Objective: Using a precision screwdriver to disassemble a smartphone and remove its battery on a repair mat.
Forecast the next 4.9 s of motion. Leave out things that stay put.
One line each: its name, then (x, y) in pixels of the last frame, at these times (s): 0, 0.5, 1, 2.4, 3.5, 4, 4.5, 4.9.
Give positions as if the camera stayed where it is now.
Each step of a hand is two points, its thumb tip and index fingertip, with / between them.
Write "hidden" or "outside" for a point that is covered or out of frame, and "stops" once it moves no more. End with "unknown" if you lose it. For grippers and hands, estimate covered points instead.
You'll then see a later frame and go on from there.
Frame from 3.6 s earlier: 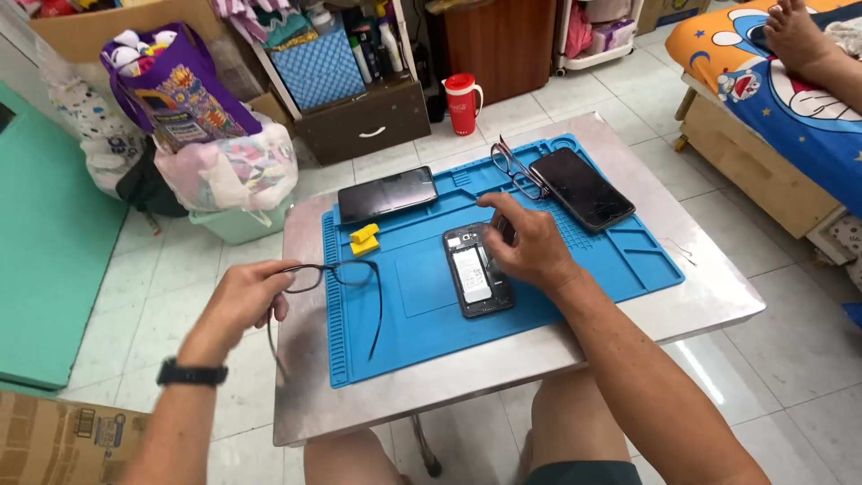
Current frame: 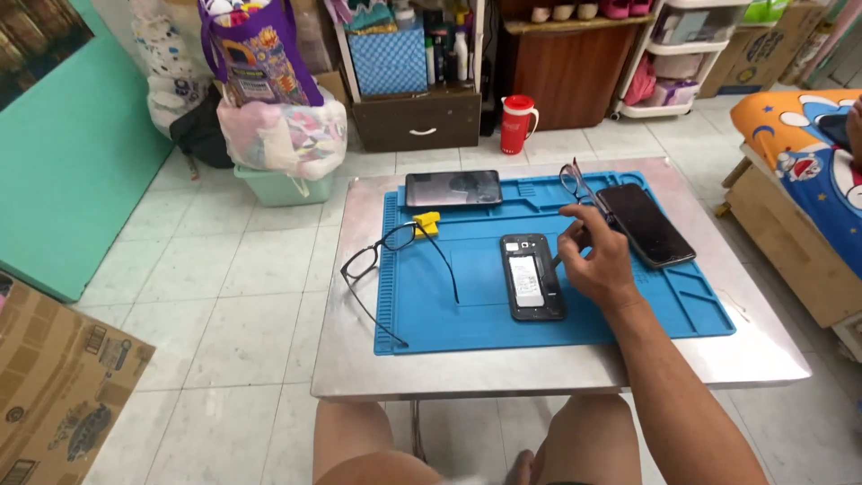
black-framed eyeglasses: (380, 245) (380, 245) (380, 245) (377, 236) (365, 205) stops
precision screwdriver: (568, 247) (566, 250) (553, 244) (547, 228) (550, 216) (547, 217) (551, 227) (551, 232)
right hand: (565, 236)/(562, 212) (565, 238)/(561, 215) (564, 241)/(545, 206) (538, 232)/(531, 199) (545, 221)/(535, 208) (534, 226)/(531, 196) stops

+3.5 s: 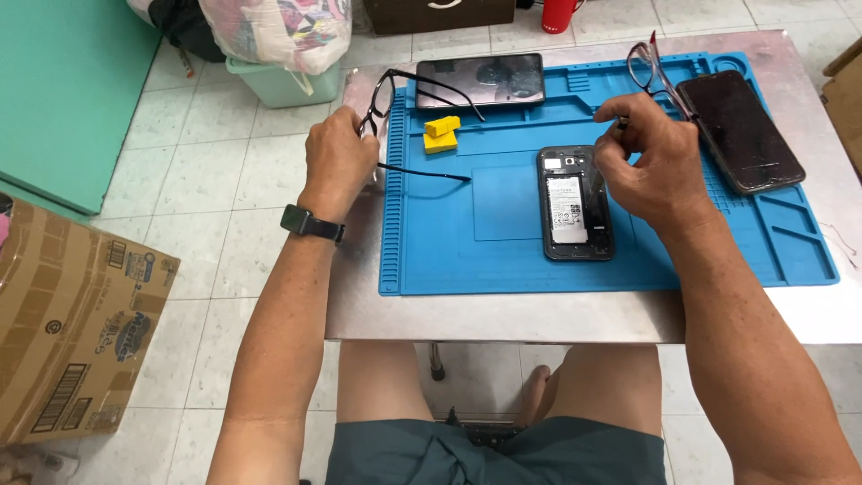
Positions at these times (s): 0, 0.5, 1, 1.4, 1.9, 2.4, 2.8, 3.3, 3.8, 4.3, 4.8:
precision screwdriver: (617, 132) (613, 134) (617, 149) (617, 157) (613, 168) (604, 153) (618, 171) (615, 157) (610, 155) (628, 156) (655, 96)
left hand: (367, 136)/(361, 136) (533, 159)/(538, 132) (552, 152)/(559, 131) (546, 149)/(557, 137) (544, 150)/(554, 150) (545, 152)/(556, 153) (547, 153)/(557, 153) (544, 154)/(553, 162) (549, 158)/(554, 162) (555, 160)/(560, 158) (567, 146)/(556, 104)
right hand: (608, 139)/(597, 120) (592, 146)/(593, 104) (606, 147)/(587, 111) (603, 147)/(593, 109) (622, 131)/(606, 103) (592, 150)/(591, 141) (607, 178)/(591, 178) (596, 159)/(589, 158) (590, 154)/(594, 131) (604, 146)/(610, 128) (636, 73)/(635, 60)

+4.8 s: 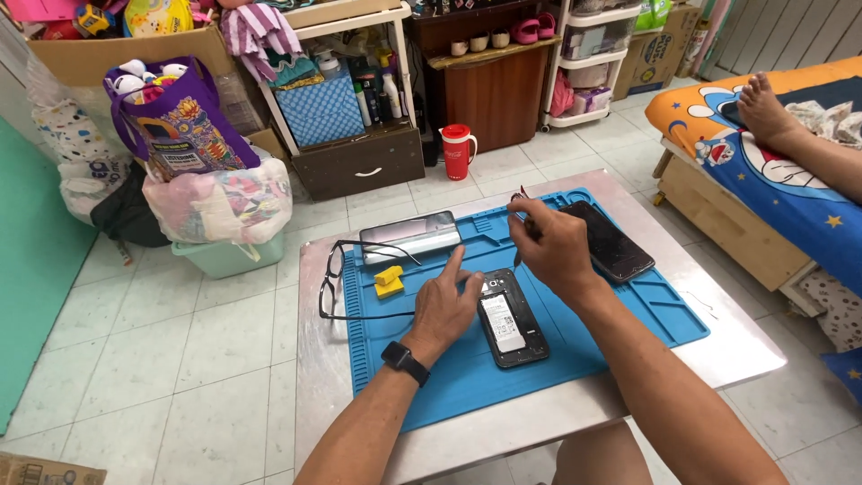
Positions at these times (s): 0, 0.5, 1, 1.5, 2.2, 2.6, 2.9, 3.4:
precision screwdriver: (528, 230) (522, 247) (525, 250) (522, 251) (512, 260) stops
left hand: (480, 274)/(465, 246) (473, 278)/(471, 256) (478, 286)/(478, 268) stops
right hand: (511, 218)/(507, 211) (505, 234)/(504, 225) (509, 239)/(507, 224) (519, 226)/(518, 213) (506, 235)/(504, 228) (507, 239)/(501, 236) (501, 240)/(503, 242) (511, 241)/(499, 234)

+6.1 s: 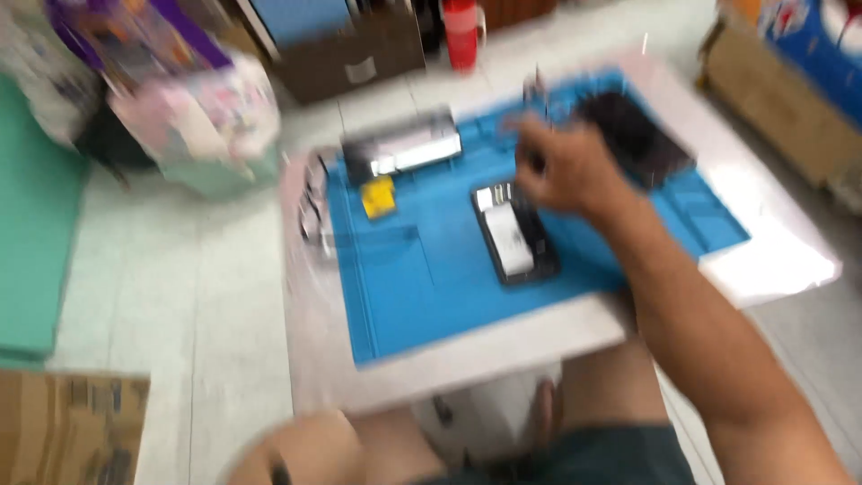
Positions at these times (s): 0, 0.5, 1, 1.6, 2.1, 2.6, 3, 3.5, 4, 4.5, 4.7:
precision screwdriver: (531, 162) (535, 159) (524, 160) (518, 157) (522, 163) (522, 163) (529, 151) (509, 157) stops
right hand: (514, 165)/(506, 145) (524, 155)/(498, 126) (509, 146)/(496, 124) (512, 146)/(496, 124) (514, 137)/(497, 121) (510, 138)/(499, 127) (512, 148)/(505, 120) (512, 145)/(484, 128) (508, 143)/(484, 132) (505, 151)/(473, 130) (509, 148)/(478, 129)

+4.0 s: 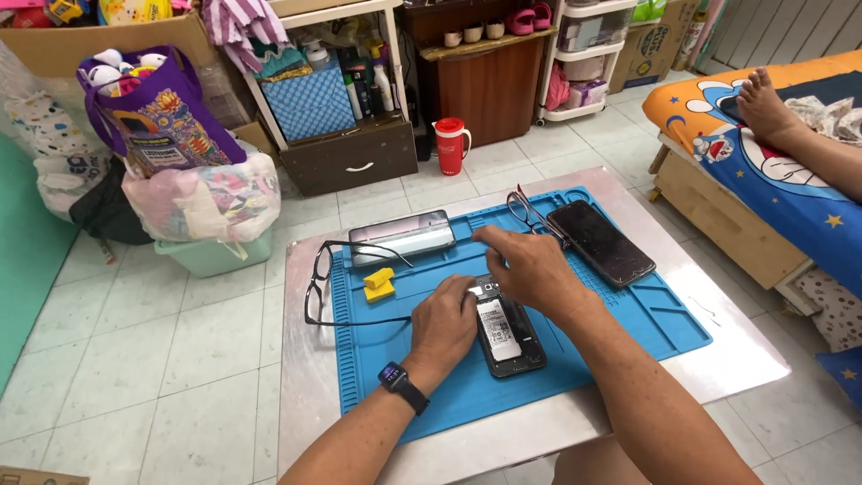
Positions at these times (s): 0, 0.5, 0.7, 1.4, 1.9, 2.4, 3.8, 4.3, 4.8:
left hand: (470, 292)/(477, 279) (474, 293)/(476, 277) (475, 294)/(476, 276) (491, 287)/(476, 263) (485, 283)/(475, 264) (482, 282)/(470, 261) (475, 290)/(471, 267) stops

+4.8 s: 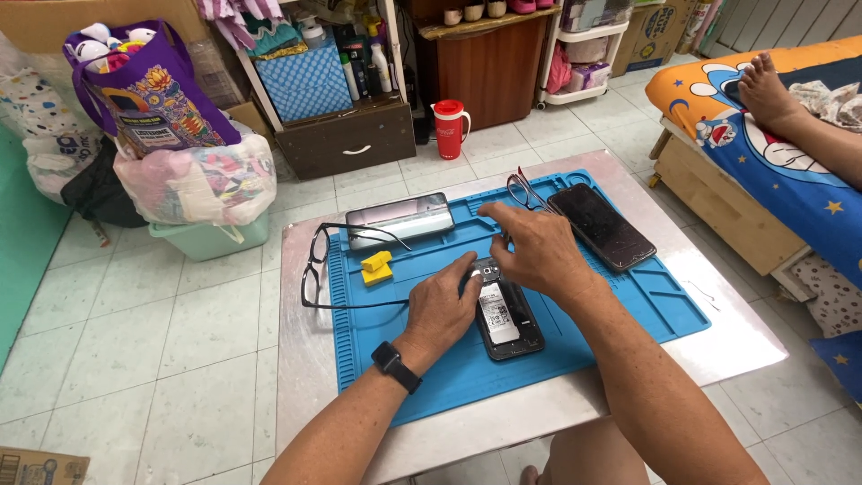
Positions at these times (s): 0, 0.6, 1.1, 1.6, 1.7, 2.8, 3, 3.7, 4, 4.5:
left hand: (477, 274)/(474, 253) (479, 277)/(477, 256) (480, 278)/(477, 257) (482, 277)/(478, 258) (482, 277)/(478, 259) (480, 278)/(481, 261) (480, 278)/(482, 261) (481, 278)/(484, 262) stops

